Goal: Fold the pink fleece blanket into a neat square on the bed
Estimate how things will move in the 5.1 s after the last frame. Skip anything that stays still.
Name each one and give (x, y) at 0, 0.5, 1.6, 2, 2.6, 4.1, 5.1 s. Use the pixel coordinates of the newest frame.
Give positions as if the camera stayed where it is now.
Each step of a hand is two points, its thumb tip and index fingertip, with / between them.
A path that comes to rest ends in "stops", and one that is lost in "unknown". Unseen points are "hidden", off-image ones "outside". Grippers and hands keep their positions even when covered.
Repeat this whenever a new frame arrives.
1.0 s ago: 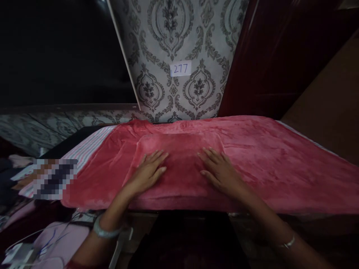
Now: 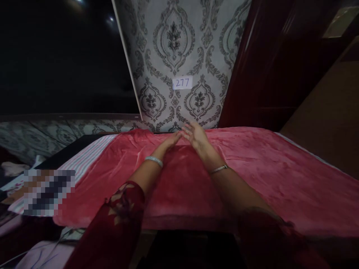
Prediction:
left hand: (176, 128)/(179, 129) (171, 139)/(174, 135) (159, 132)/(160, 129) (156, 137)/(157, 134) (154, 134)/(156, 131) (150, 134)/(150, 131) (148, 136)/(148, 133)
right hand: (190, 122)/(189, 120) (198, 138)/(193, 136) (210, 130)/(204, 129) (214, 135)/(207, 133) (213, 137)/(207, 134) (223, 135)/(217, 132) (222, 136)/(217, 134)

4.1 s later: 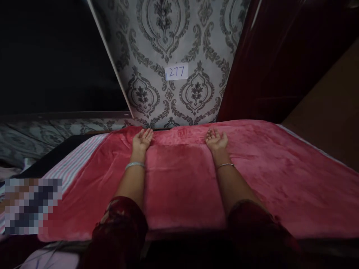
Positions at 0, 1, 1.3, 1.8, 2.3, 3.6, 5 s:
left hand: (142, 135)/(143, 131) (140, 137)/(141, 134) (159, 131)/(159, 127) (165, 136)/(170, 134) (163, 131)/(167, 129) (148, 137)/(152, 135) (140, 141)/(142, 139)
right hand: (223, 132)/(217, 129) (222, 133)/(217, 131) (205, 123)/(200, 122) (198, 134)/(193, 132) (197, 132)/(193, 130) (190, 127)/(183, 126) (219, 134)/(212, 132)

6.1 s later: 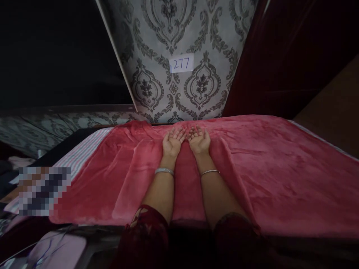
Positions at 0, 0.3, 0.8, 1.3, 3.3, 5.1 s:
folded pink fleece blanket: (184, 175) (184, 175) (184, 175) (184, 175) (186, 183) (194, 179)
left hand: (171, 132)/(175, 130) (171, 131)/(175, 129) (166, 128)/(168, 126) (156, 133)/(159, 130) (134, 176)/(131, 169) (135, 183)/(141, 167)
right hand: (204, 130)/(198, 128) (203, 129)/(197, 127) (202, 126)/(197, 124) (194, 130)/(189, 128) (237, 172)/(236, 165) (254, 167)/(243, 155)

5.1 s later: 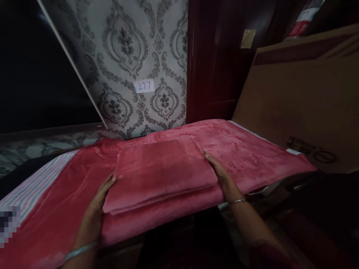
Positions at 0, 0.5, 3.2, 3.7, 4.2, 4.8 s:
folded pink fleece blanket: (160, 171) (158, 171) (157, 171) (157, 171) (177, 182) (178, 180)
right hand: (204, 156)/(199, 150) (203, 158)/(200, 149) (204, 155)/(199, 149) (198, 157)/(193, 144) unknown

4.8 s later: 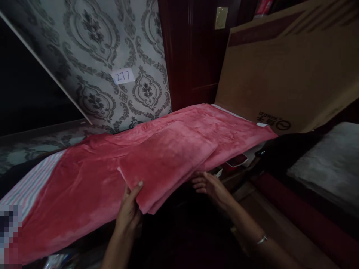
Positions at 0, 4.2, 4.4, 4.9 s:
folded pink fleece blanket: (165, 161) outside hidden outside

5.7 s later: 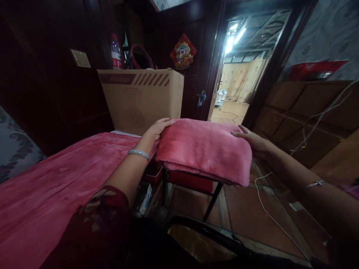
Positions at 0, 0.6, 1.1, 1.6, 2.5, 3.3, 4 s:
left hand: (176, 122)/(172, 118) (179, 132)/(170, 118) (176, 134)/(169, 120) (202, 140)/(195, 125) (202, 142)/(192, 124) (201, 140)/(193, 122) (203, 132)/(197, 124)
right hand: (230, 133)/(232, 124) (233, 131)/(235, 123) (235, 133)/(237, 123) (203, 141)/(203, 126) (217, 135)/(220, 128) (200, 132)/(203, 123) (215, 137)/(217, 126)

